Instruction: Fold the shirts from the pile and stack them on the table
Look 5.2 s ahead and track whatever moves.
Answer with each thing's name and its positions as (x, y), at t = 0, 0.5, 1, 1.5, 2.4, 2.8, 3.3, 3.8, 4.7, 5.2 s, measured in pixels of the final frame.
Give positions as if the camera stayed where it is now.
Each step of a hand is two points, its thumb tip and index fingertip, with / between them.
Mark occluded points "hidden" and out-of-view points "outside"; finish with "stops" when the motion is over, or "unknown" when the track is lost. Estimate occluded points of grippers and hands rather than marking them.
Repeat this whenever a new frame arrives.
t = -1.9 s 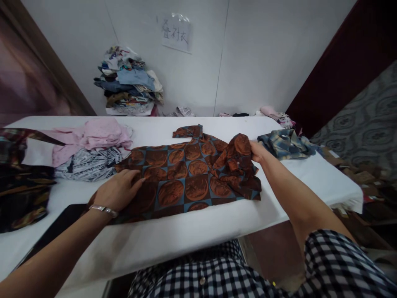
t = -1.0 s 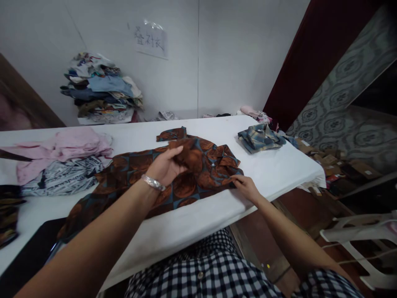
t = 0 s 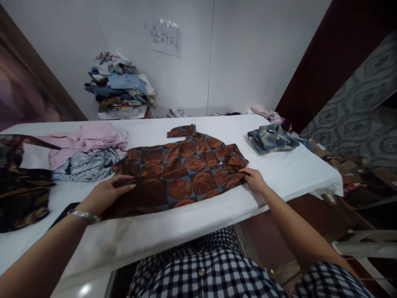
brown and blue patterned shirt: (177, 174) (177, 177) (174, 172) (188, 177) (188, 181) (185, 180) (191, 185) (192, 182) (189, 179) (193, 178)
right hand: (244, 176)/(238, 172) (250, 186)/(240, 176) (250, 178)/(242, 177) (266, 179)/(256, 176) (191, 131)/(194, 129) (184, 139)/(178, 138) (194, 151)/(193, 148) (196, 109)/(194, 108) (240, 97)/(239, 97) (241, 104)/(240, 102)

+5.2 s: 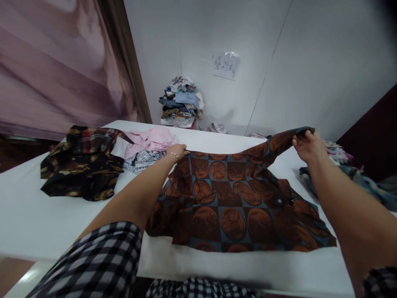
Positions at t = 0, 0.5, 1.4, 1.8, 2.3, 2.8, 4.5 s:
brown and blue patterned shirt: (228, 203) (231, 202) (227, 212) (226, 211) (223, 214) (222, 214) (233, 216)
left hand: (189, 153)/(185, 153) (191, 151)/(188, 152) (178, 190)/(179, 195) (176, 192)/(178, 195) (172, 187)/(173, 186) (178, 193)/(178, 193) (246, 203)/(247, 201)
right hand: (305, 133)/(305, 132) (309, 133)/(308, 133) (343, 207)/(341, 205) (347, 208)/(346, 205) (376, 184)/(379, 177) (352, 191)/(345, 182) (288, 197)/(275, 193)

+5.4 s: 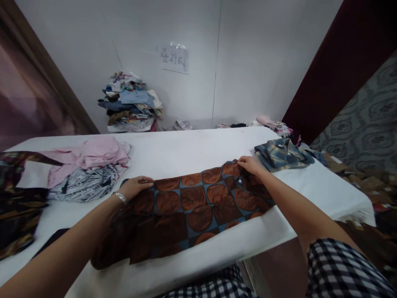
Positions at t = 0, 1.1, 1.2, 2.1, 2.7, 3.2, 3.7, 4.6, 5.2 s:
brown and blue patterned shirt: (186, 214) (186, 214) (185, 212) (192, 206) (204, 205) (207, 203) (228, 201) (222, 201) (224, 200)
left hand: (155, 184)/(153, 184) (145, 190)/(140, 194) (146, 186)/(141, 190) unknown
right hand: (238, 164)/(238, 165) (246, 158)/(250, 165) (249, 159)/(252, 165) (216, 189)/(215, 179) (166, 215)/(166, 197) (164, 215)/(164, 196) (210, 185)/(205, 180) (206, 181)/(203, 174) (189, 175)/(188, 174)

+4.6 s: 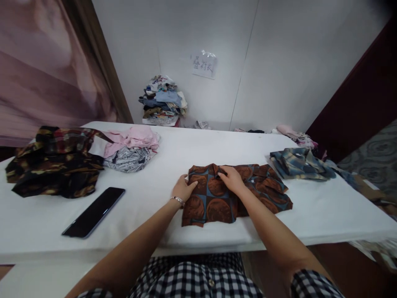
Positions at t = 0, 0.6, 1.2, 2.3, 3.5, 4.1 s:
brown and blue patterned shirt: (233, 194) (234, 193) (229, 193) (229, 194) (229, 194) (206, 188)
left hand: (196, 182)/(188, 176) (195, 187)/(190, 181) (191, 187)/(191, 180) (192, 184)/(190, 179) (196, 184)/(191, 177) (172, 172)/(170, 165)
right hand: (220, 173)/(218, 167) (206, 167)/(205, 166) (209, 191)/(206, 180) (220, 170)/(216, 161) (226, 181)/(223, 175) (190, 186)/(192, 175)

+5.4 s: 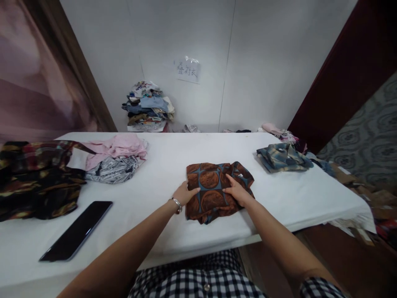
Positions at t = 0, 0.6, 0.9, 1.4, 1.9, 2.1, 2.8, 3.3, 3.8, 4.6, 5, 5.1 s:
brown and blue patterned shirt: (217, 190) (216, 192) (216, 191) (216, 191) (215, 191) (215, 191) (217, 187) (217, 188) (216, 190) (213, 188) (215, 148) (212, 148)
left hand: (198, 190)/(194, 184) (195, 196)/(191, 183) (195, 196)/(192, 182) (194, 195)/(192, 182) (194, 195)/(191, 182) (194, 191)/(190, 181) (209, 217)/(209, 214) (203, 209)/(207, 211) (207, 176)/(206, 172) (216, 164)/(214, 164) (199, 133)/(198, 133) (187, 148)/(187, 144)
right hand: (224, 189)/(226, 173) (211, 164)/(211, 166) (217, 162)/(216, 164) (210, 189)/(210, 177) (219, 192)/(220, 179) (230, 195)/(229, 187) (231, 209)/(226, 205) (231, 212)/(227, 208) (237, 214)/(235, 217) (228, 193)/(232, 202) (241, 159)/(240, 160) (241, 167)/(239, 166)

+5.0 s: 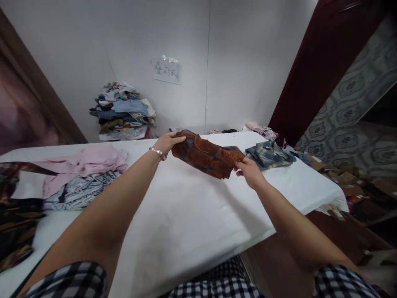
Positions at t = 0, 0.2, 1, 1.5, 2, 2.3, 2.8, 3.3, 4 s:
brown and blue patterned shirt: (207, 154) (204, 154) (196, 212) stops
left hand: (188, 139)/(187, 139) (177, 158)/(176, 153) (167, 207)/(168, 207) (167, 206)/(165, 201) (169, 198)/(170, 200) (164, 196)/(164, 195) (179, 205)/(177, 209) (163, 201)/(158, 200) (177, 211)/(173, 202)
right hand: (235, 164)/(233, 164) (236, 171)/(233, 170) (228, 199)/(225, 190) (223, 199)/(221, 201) (217, 188)/(217, 191) (224, 187)/(222, 188) (218, 198)/(213, 197) (225, 189)/(223, 187) (223, 203)/(220, 186)

